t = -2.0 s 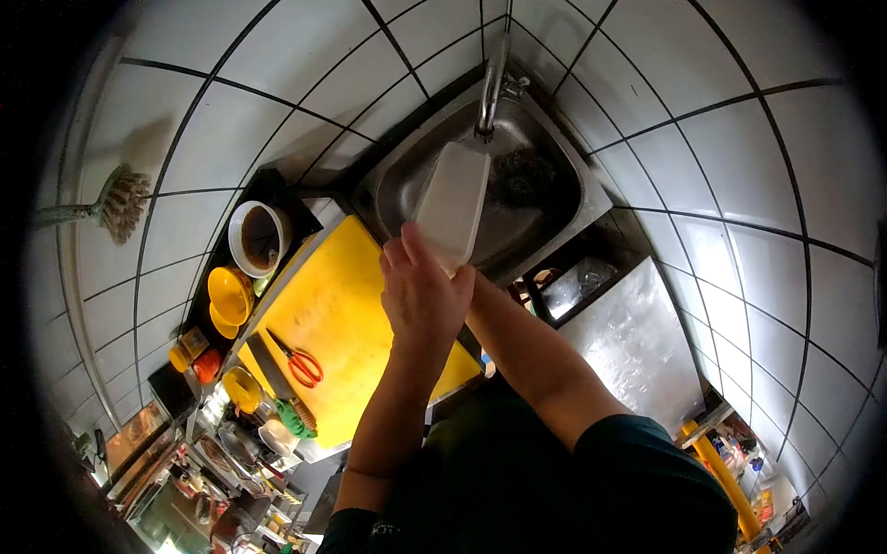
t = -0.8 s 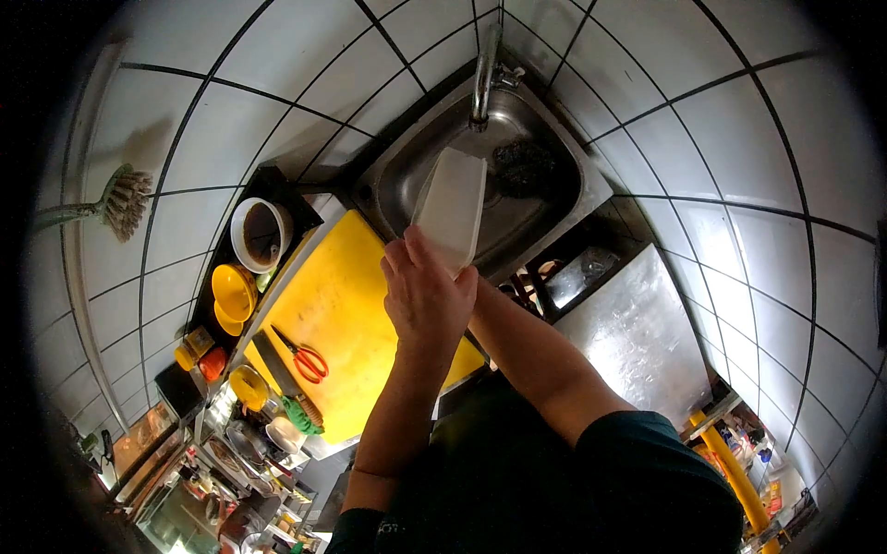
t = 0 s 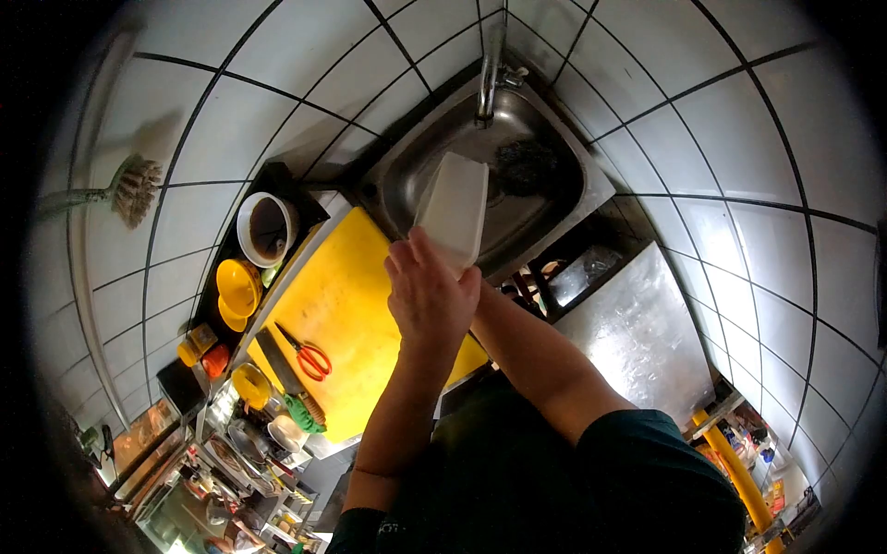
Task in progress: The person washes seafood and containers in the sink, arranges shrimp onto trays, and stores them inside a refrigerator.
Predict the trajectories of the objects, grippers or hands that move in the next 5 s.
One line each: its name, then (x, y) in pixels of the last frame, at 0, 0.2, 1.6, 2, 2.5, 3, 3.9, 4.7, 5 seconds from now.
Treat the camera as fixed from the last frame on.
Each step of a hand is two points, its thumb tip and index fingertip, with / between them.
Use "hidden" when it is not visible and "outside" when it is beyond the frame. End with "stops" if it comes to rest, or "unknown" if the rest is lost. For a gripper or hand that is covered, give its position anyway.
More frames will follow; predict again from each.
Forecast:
white plastic container of shrimp: (453, 209) (446, 219) (344, 387) (341, 394) (341, 394) (348, 385) (345, 534) (330, 533) (336, 529)
red-handled scissors: (306, 355) (306, 355) (306, 355) (299, 350) (301, 427) (443, 517) (356, 535) (345, 547) (355, 542)
left hand: (464, 268)/(418, 230) (458, 279)/(412, 241) (345, 411)/(349, 410) (314, 370)/(310, 368) (314, 440)/(311, 438) (451, 514)/(452, 514) (351, 543)/(352, 523) (338, 545)/(335, 530) (348, 540)/(347, 532)
right hand: (416, 247)/(418, 233) (415, 256)/(418, 241) (363, 406)/(353, 386) (446, 409)/(447, 383) (410, 402)/(423, 388) (364, 378)/(368, 372) (333, 528)/(334, 525) (302, 464)/(288, 452) (300, 446)/(299, 439)

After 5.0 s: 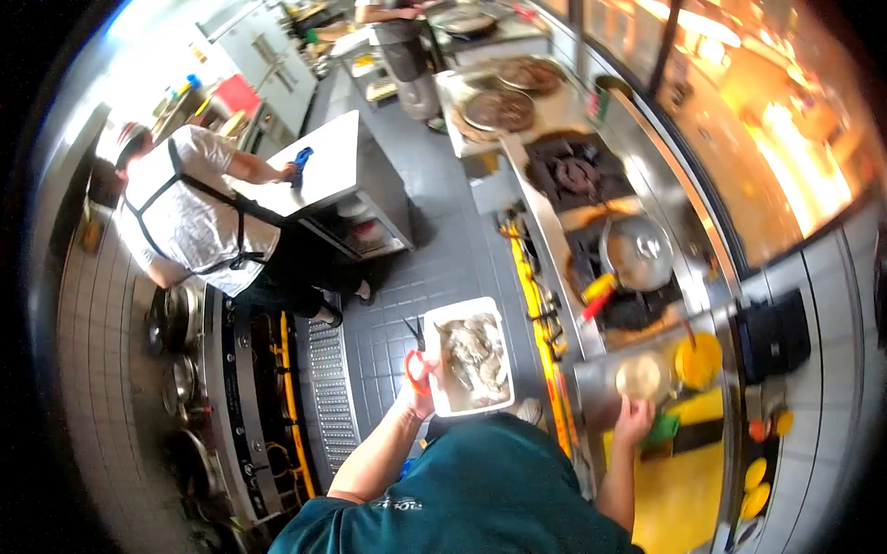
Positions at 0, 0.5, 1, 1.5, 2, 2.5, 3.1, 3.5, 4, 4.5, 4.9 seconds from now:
white plastic container of shrimp: (468, 356) (437, 220) (404, 145) (363, 121) (334, 100) (326, 94) (307, 84) (288, 71) (282, 56) (282, 54) (288, 44)
red-handled scissors: (417, 360) (395, 222) (369, 151) (337, 127) (314, 108) (313, 99) (298, 87) (278, 75) (273, 58) (273, 55) (279, 48)
round plastic tub of beige sauce: (642, 377) (655, 265) (521, 139) (441, 77) (377, 70) (355, 60) (330, 57) (315, 48) (328, 39) (338, 39) (338, 39)
left hand: (432, 361)/(443, 356) (413, 226)/(423, 223) (382, 151)/(394, 154) (346, 129)/(355, 133) (322, 109)/(329, 112) (317, 102)/(321, 106) (300, 89)/(304, 93) (280, 76)/(285, 80) (275, 60)/(279, 63) (276, 57)/(280, 60) (282, 47)/(288, 48)
right hand: (627, 398)/(635, 404) (643, 286)/(650, 296) (523, 156)/(530, 148) (447, 84)/(450, 73) (384, 71)/(386, 64) (363, 58)/(364, 53) (336, 54)/(337, 50) (316, 48)/(319, 44) (327, 41)/(329, 39) (329, 40)/(331, 35) (294, 37)/(297, 42)

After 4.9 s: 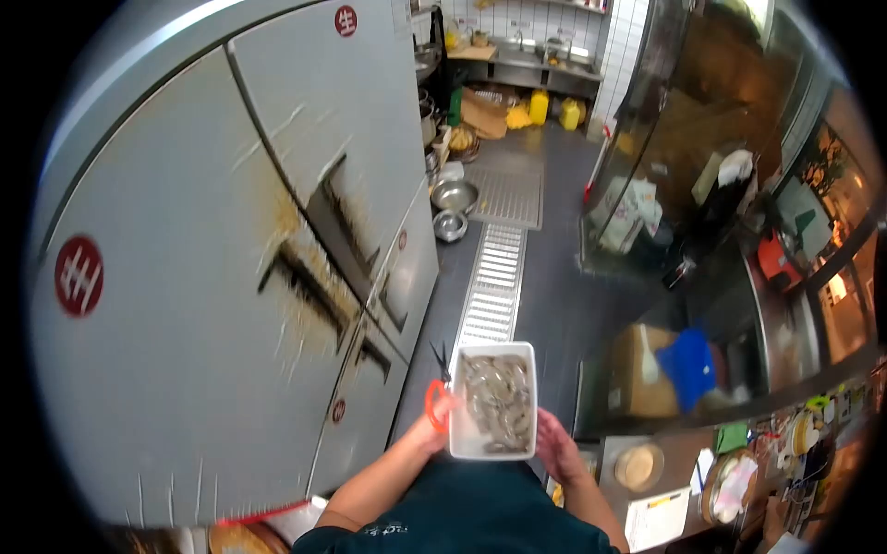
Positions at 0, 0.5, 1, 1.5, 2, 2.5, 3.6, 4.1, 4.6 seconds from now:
white plastic container of shrimp: (493, 400) (557, 251) (581, 137) (583, 110) (588, 86) (594, 78) (624, 75) (621, 73) (617, 71)
red-handled scissors: (441, 392) (492, 253) (474, 172) (506, 102) (515, 88) (526, 73) (587, 36) (596, 33) (605, 29)
left hand: (459, 400)/(476, 391) (509, 231)/(511, 240) (483, 170)/(478, 179) (513, 95)/(514, 97) (517, 87)/(514, 89) (527, 72)/(526, 72) (590, 27)/(590, 28) unknown
right hand: (554, 422)/(532, 408) (577, 267)/(569, 260) (598, 143)/(592, 142) (592, 108)/(592, 112) (595, 81)/(594, 83) (599, 76)/(597, 78) (627, 69)/(625, 73) unknown

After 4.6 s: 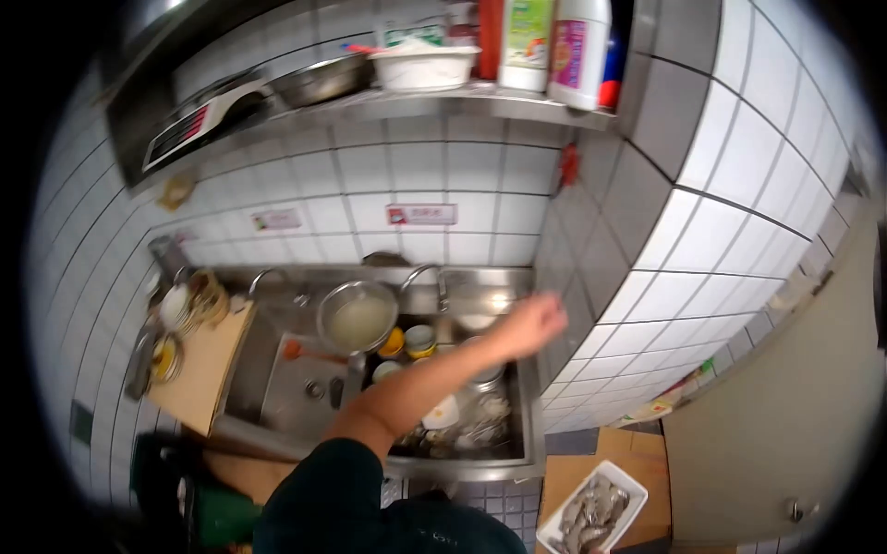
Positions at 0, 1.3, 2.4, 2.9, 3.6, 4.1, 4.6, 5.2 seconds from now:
white plastic container of shrimp: (593, 512) (198, 388) hidden (196, 381) stops
large steel tray: outside outside outside hidden (161, 274) (202, 411) (324, 437) (368, 442)
left hand: (551, 365)/(544, 344) (191, 399)/(190, 407) unknown
right hand: (600, 550)/(592, 544) (490, 481)/(511, 465) (623, 509)/(638, 500) (624, 419)/(623, 380) unknown

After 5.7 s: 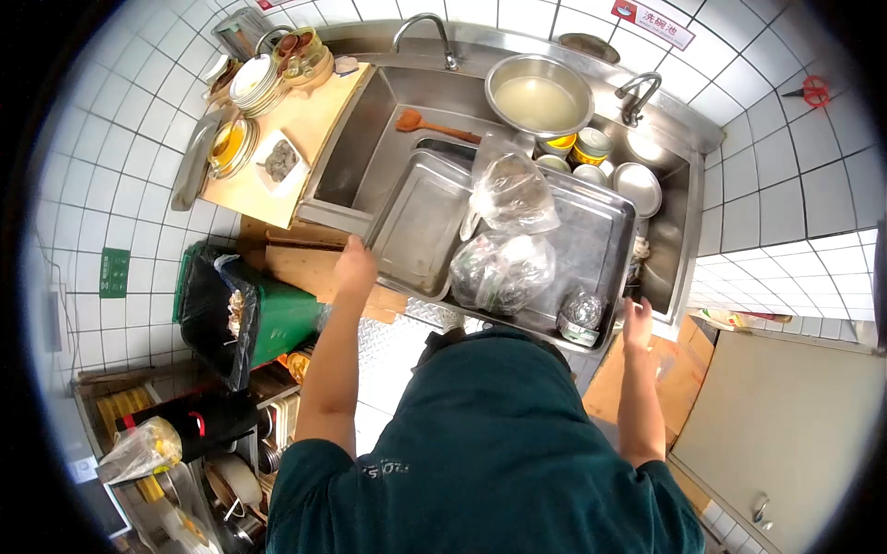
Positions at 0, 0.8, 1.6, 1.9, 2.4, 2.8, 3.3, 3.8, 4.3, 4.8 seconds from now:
large steel tray: (520, 242) (497, 240) (507, 244) (507, 245) (506, 245) (504, 244) (511, 248) (514, 247) (658, 190) hidden
small steel tray: (420, 224) (259, 225) (266, 169) stops
knotted clear plastic bag with brownish contents: (510, 190) (510, 190) (510, 190) (498, 200) (426, 143) (416, 142) (482, 189) (482, 189) (482, 189) hidden
left hand: (368, 250)/(360, 248) (270, 277)/(271, 283) (451, 222)/(453, 180) (473, 201)/(484, 183) (389, 137)/(403, 138) (373, 129)/(393, 123) (389, 210)/(380, 202) (374, 271)/(383, 237) (296, 174)/(371, 86) unknown
right hand: (627, 300)/(641, 300) (557, 334)/(556, 325) (555, 334)/(552, 328) (565, 337)/(558, 332) (588, 355)/(578, 351) (590, 344)/(580, 337) (589, 351)/(590, 342) (600, 351)/(607, 343) (726, 492)/(740, 465) unknown

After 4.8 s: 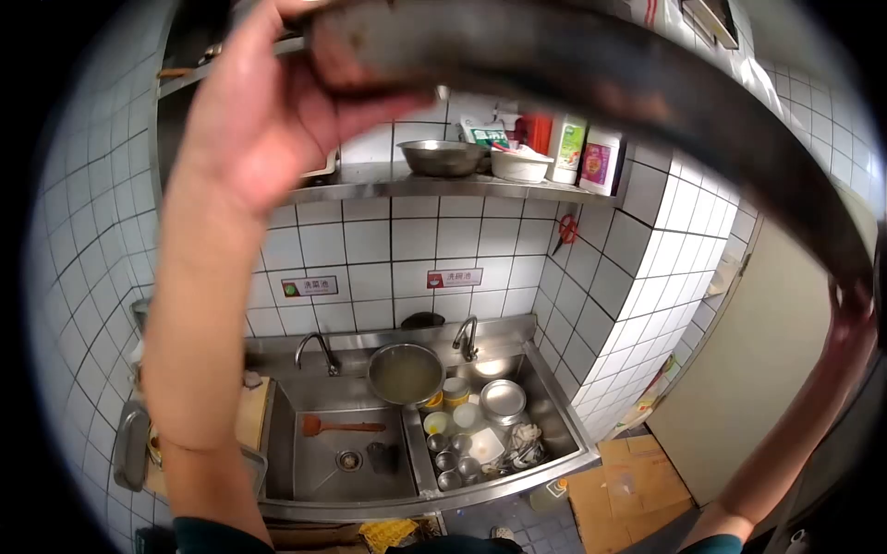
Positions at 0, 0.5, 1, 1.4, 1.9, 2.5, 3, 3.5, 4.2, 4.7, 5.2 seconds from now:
large steel tray: (610, 83) (571, 22) (538, 39) hidden hidden hidden hidden hidden hidden hidden hidden
small steel tray: (254, 471) (254, 471) (254, 471) (254, 471) (254, 471) (215, 454) (280, 437) (285, 405) (300, 399) (298, 395) (304, 393)
left hand: outside/(387, 26) outside outside (462, 118)/(434, 91) (348, 552)/outside (244, 502)/(241, 499) (295, 482)/(294, 477) (295, 449)/(293, 445) (299, 440)/(295, 448) (290, 422)/(288, 414) (305, 428)/(301, 419)
right hand: (873, 288)/(865, 266) (765, 83)/(751, 74) (633, 61)/(651, 47) (569, 107)/(570, 80) (506, 362)/(488, 347) (377, 470)/(363, 446) (334, 387)/(342, 385) (323, 377)/(329, 364) (327, 414)/(332, 414) (329, 415)/(335, 408) (301, 409)/(304, 391)

